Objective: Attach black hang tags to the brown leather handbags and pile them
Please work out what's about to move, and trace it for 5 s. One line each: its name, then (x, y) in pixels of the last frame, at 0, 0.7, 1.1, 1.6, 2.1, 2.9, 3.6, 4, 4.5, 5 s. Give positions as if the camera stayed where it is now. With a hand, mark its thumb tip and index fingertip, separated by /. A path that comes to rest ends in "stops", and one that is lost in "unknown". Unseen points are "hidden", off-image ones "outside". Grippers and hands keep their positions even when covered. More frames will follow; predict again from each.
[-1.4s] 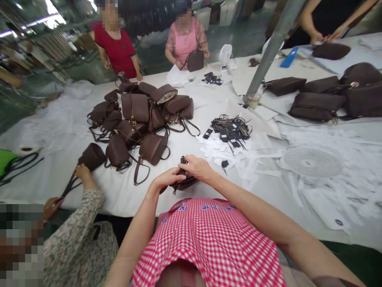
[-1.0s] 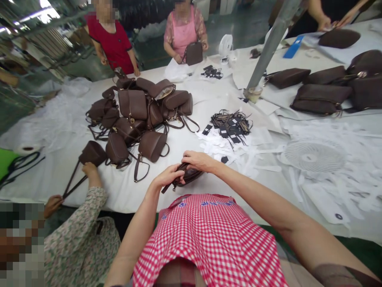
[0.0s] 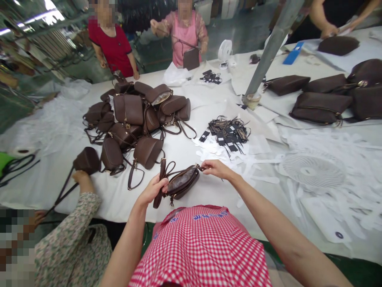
brown leather handbag: (183, 182) (184, 180) (184, 178) (184, 178) (183, 182) (181, 189) (180, 188) (178, 189) (181, 186) (185, 183)
white paper strip: hidden hidden hidden (240, 157) (221, 162) (189, 179) (176, 191) (179, 193) (184, 195) (189, 198)
left hand: (170, 180)/(166, 183) (170, 181)/(166, 189) (169, 179)/(165, 186) (170, 177)/(166, 183) (171, 173)/(179, 176) (174, 178)/(178, 179) (175, 183)/(178, 184) (175, 184)/(175, 188) (179, 187)/(177, 187) (181, 187)/(179, 178)
right hand: (202, 171)/(202, 169) (227, 153)/(227, 153) (232, 157)/(229, 156) (238, 159)/(236, 161) (223, 160)/(224, 161) (203, 174)/(205, 174) (179, 210)/(176, 208) (181, 193)/(185, 190) (176, 189)/(179, 189) (180, 178)/(184, 183)

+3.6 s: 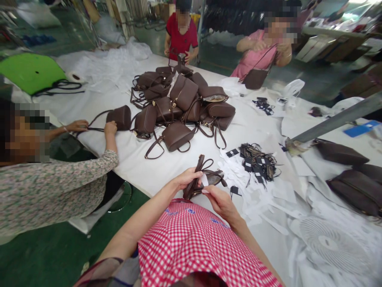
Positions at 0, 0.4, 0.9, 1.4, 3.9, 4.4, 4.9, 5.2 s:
white paper strip: (205, 180) (205, 183) (208, 188) (211, 193) hidden hidden (202, 195) (206, 192)
right hand: (204, 197)/(200, 194) (209, 185)/(211, 184) (205, 179)/(205, 180) (212, 172)/(210, 178) unknown

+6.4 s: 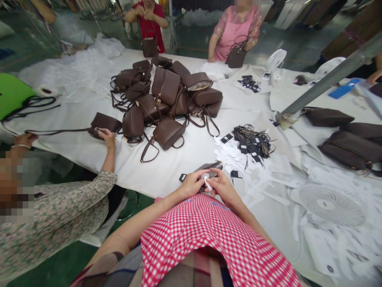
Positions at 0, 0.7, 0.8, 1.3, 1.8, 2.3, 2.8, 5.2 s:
brown leather handbag: (207, 171) (207, 172) (207, 171) (208, 172) (209, 175) (210, 177) (195, 175) (199, 171)
white paper strip: (207, 181) (208, 186) (209, 189) (209, 189) (210, 178) (208, 172) (200, 167) hidden
left hand: (206, 180)/(211, 171) (207, 185)/(213, 183) (207, 184)/(212, 183) (208, 186)/(207, 185) (204, 185)/(207, 184) (209, 191)/(215, 182) (199, 175)/(205, 164) (206, 183)/(204, 185)
right hand: (206, 179)/(209, 171) (206, 180)/(210, 174) (206, 181)/(210, 176) (205, 182)/(203, 184) (213, 168)/(214, 172) (207, 160)/(206, 163) (206, 173)/(204, 160) unknown

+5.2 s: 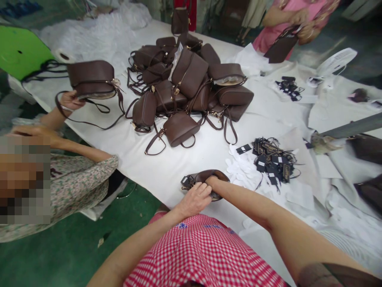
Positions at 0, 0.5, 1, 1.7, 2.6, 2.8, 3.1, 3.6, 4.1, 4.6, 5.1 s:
brown leather handbag: (206, 182) (213, 187) (215, 190) (221, 193) (222, 193) (222, 192) (221, 193) (221, 194) (221, 192) (213, 193) (205, 194)
left hand: (210, 199)/(207, 199) (211, 204)/(209, 204) (220, 204)/(213, 198) (219, 195)/(214, 195) (227, 185)/(221, 181) (224, 181)/(219, 178) (223, 182)/(218, 179) (218, 181)/(215, 179) (214, 176)/(211, 178) unknown

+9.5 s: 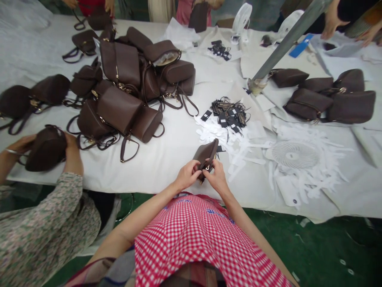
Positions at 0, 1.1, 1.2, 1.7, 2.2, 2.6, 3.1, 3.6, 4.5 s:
left hand: (201, 172)/(202, 166) (206, 178)/(206, 164) (203, 176)/(203, 163) (202, 173)/(201, 161) (203, 172)/(205, 160) (204, 172)/(205, 160) (202, 171)/(203, 169) (197, 165)/(202, 163) (202, 171)/(200, 151)
right hand: (205, 169)/(206, 161) (210, 165)/(206, 165) (209, 165)/(206, 163) (203, 163)/(205, 166) (208, 166)/(204, 164) (209, 164)/(207, 159) (210, 158)/(208, 159) (213, 155)/(210, 157) (206, 161)/(206, 166)

